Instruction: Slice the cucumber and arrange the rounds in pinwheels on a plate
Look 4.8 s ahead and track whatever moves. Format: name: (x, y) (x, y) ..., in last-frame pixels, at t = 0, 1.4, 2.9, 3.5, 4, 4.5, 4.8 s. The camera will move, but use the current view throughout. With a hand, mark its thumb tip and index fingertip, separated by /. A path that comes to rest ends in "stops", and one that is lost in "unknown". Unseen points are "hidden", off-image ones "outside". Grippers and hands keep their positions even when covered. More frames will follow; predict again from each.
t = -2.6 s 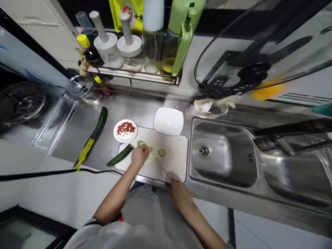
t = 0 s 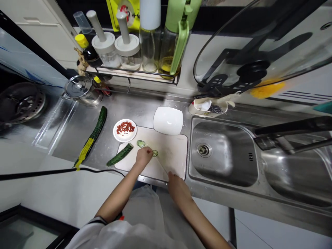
black-handled cleaver: (163, 167) (164, 172) (184, 162) (184, 155) (189, 143) stops
left hand: (151, 152)/(153, 153) (151, 151)/(152, 152) (143, 160)/(144, 158) (143, 160)/(145, 157) (147, 154)/(148, 150) (157, 128)/(154, 127) (156, 129)/(155, 129)
right hand: (175, 181)/(170, 179) (179, 186)/(172, 185) (184, 178)/(184, 165) (180, 168)/(182, 159) (179, 163)/(183, 156) (183, 131)/(182, 130) (183, 130)/(180, 129)

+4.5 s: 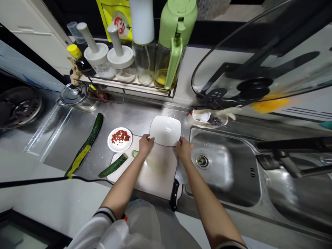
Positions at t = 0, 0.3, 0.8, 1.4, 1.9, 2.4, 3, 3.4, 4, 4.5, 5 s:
white square plate: (165, 131) (166, 130) (162, 143) (159, 159) stops
thin cucumber slice: hidden hidden hidden hidden hidden hidden (137, 155) (154, 164) (157, 167) (161, 161) (162, 150)
left hand: (153, 138)/(150, 136) (152, 138)/(151, 138) (147, 152)/(145, 153) (145, 168)/(141, 170) (145, 169)/(142, 170) (133, 156)/(134, 155) (135, 158)/(137, 157) (153, 165)/(152, 165) (156, 160)/(157, 165) (160, 156)/(160, 154) (161, 146)/(163, 146)
right hand: (180, 143)/(179, 141) (180, 142)/(177, 140) (177, 157)/(176, 155) (171, 172)/(176, 168) (170, 172)/(175, 170) (170, 173)/(175, 170) (172, 173)/(178, 166) (159, 166)/(157, 159) (160, 168)/(159, 168) (164, 163)/(164, 163) (165, 154)/(163, 153)

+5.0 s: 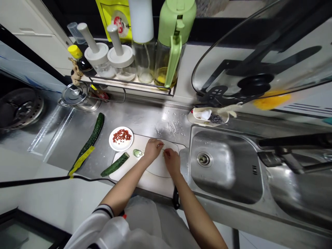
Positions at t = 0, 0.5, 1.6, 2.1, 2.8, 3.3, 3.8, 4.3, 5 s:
thin cucumber slice: hidden hidden hidden hidden hidden (138, 154) (138, 154) (149, 160) (158, 163)
left hand: (162, 145)/(164, 144) (162, 142)/(162, 140) (147, 148)/(148, 145) (136, 157)/(135, 152) (136, 156)/(137, 154) (137, 157)/(138, 154) (137, 157)/(138, 156) (147, 161)/(147, 161) (157, 156)/(160, 160)
right hand: (166, 153)/(164, 152) (165, 149)/(165, 149) (167, 159)/(165, 156) (163, 169)/(160, 166) (162, 171)/(159, 169) (162, 172)/(159, 170) (162, 172)/(159, 170) (158, 164)/(156, 159) (160, 163)/(159, 163)

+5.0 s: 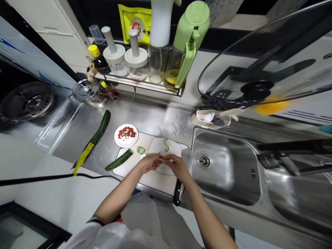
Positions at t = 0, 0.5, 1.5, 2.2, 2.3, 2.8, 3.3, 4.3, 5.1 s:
thin cucumber slice: (162, 160) (165, 154) (166, 144) stops
thin cucumber slice: hidden hidden hidden hidden hidden hidden hidden (142, 151) (159, 160)
left hand: (161, 153)/(163, 158) (163, 152)/(162, 151) (162, 145)/(163, 143) (162, 146)/(163, 143) (162, 146)/(163, 143) (163, 146)/(164, 146) (146, 148)/(148, 144) (141, 153)/(142, 151) (159, 160)/(159, 160)
right hand: (164, 160)/(163, 160) (169, 156)/(167, 157) (170, 143)/(170, 144) (170, 143)/(170, 145) (170, 143)/(170, 144) (170, 145)/(169, 146) (172, 151)/(170, 150) (166, 168)/(163, 166) (162, 160)/(161, 160)

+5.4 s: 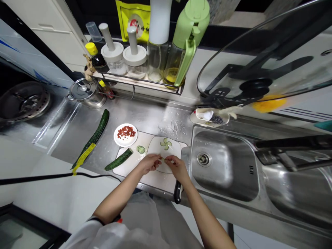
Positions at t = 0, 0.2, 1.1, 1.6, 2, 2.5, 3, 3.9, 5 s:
thin cucumber slice: (162, 160) (165, 161) (172, 159) (174, 158) stops
thin cucumber slice: hidden hidden hidden hidden hidden hidden hidden (141, 150) (161, 163)
left hand: (162, 154)/(162, 159) (165, 157)/(163, 159) (170, 157)/(169, 157) (169, 158)/(170, 158) (169, 158)/(172, 156) (170, 159)/(172, 158) (169, 160)/(170, 156) (140, 151)/(140, 149) (161, 164)/(161, 164)
right hand: (166, 160)/(165, 161) (168, 161)/(166, 163) (177, 160)/(175, 162) (179, 155)/(179, 155) (180, 155)/(183, 156) (179, 165)/(177, 159) (178, 166)/(177, 159) (173, 170)/(171, 164) (164, 164)/(162, 163)

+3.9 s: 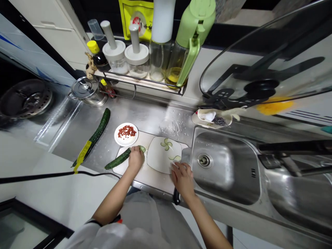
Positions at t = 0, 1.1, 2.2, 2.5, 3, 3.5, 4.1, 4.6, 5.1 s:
thin cucumber slice: (142, 149) (161, 163) (172, 162) (174, 160) stops
left hand: (140, 151)/(140, 149) (161, 164)/(161, 164) (172, 159)/(171, 158) (173, 156)/(175, 155) (175, 155)/(175, 155) (175, 154)/(175, 153) (175, 154)/(174, 154) (142, 150)/(140, 147) (140, 150)/(139, 149)
right hand: (173, 170)/(172, 165) (164, 165)/(162, 163) (175, 167)/(174, 167) (177, 164)/(175, 162) (177, 162)/(176, 162) (177, 162)/(176, 162) (176, 163)/(176, 161) (173, 165)/(172, 164) (169, 168)/(168, 166)

